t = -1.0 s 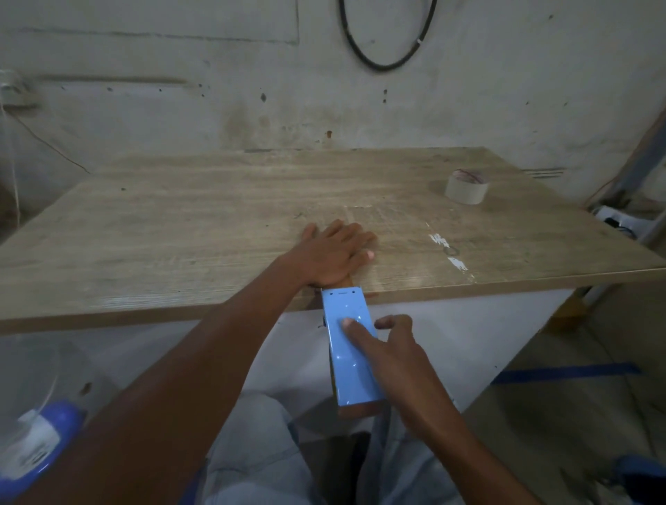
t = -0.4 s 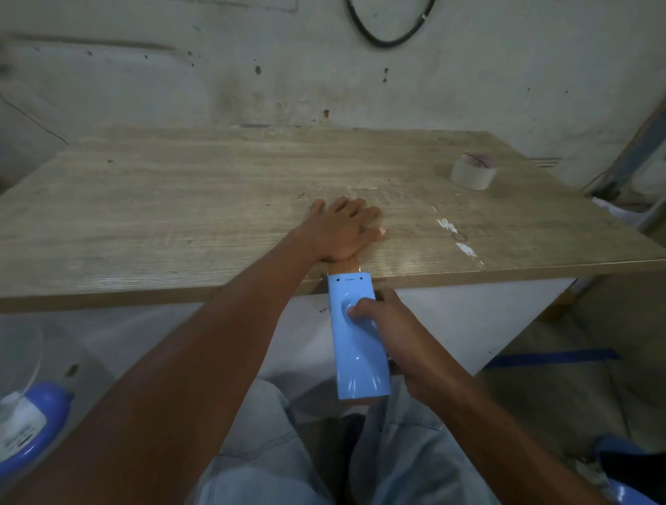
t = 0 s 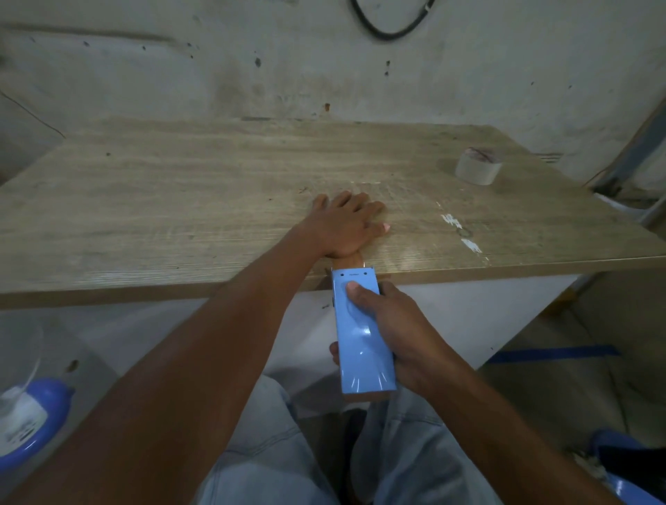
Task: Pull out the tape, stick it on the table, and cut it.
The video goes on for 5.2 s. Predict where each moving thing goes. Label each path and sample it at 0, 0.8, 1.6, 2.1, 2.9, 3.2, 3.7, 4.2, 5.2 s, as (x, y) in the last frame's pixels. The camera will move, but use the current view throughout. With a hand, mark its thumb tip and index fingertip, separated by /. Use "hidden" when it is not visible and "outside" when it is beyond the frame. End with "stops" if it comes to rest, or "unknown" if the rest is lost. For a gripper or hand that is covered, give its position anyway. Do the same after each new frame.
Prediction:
blue tape dispenser with brown tape roll: (363, 332) (371, 347) (379, 346) (371, 375) (427, 273) (422, 136) (394, 168) (389, 175) (383, 174)
left hand: (385, 224)/(379, 202) (385, 225)/(380, 202) (393, 228)/(379, 204) (392, 227)/(379, 204) (370, 232)/(368, 202) (346, 204)/(331, 184) (322, 190)/(307, 182) stops
right hand: (345, 286)/(348, 298) (351, 278)/(344, 314) (358, 272)/(355, 302) (351, 309)/(348, 336) (402, 237)/(408, 246) (417, 113)/(417, 115) (380, 166)/(372, 167) (363, 191)/(369, 175) (361, 200)/(371, 180)

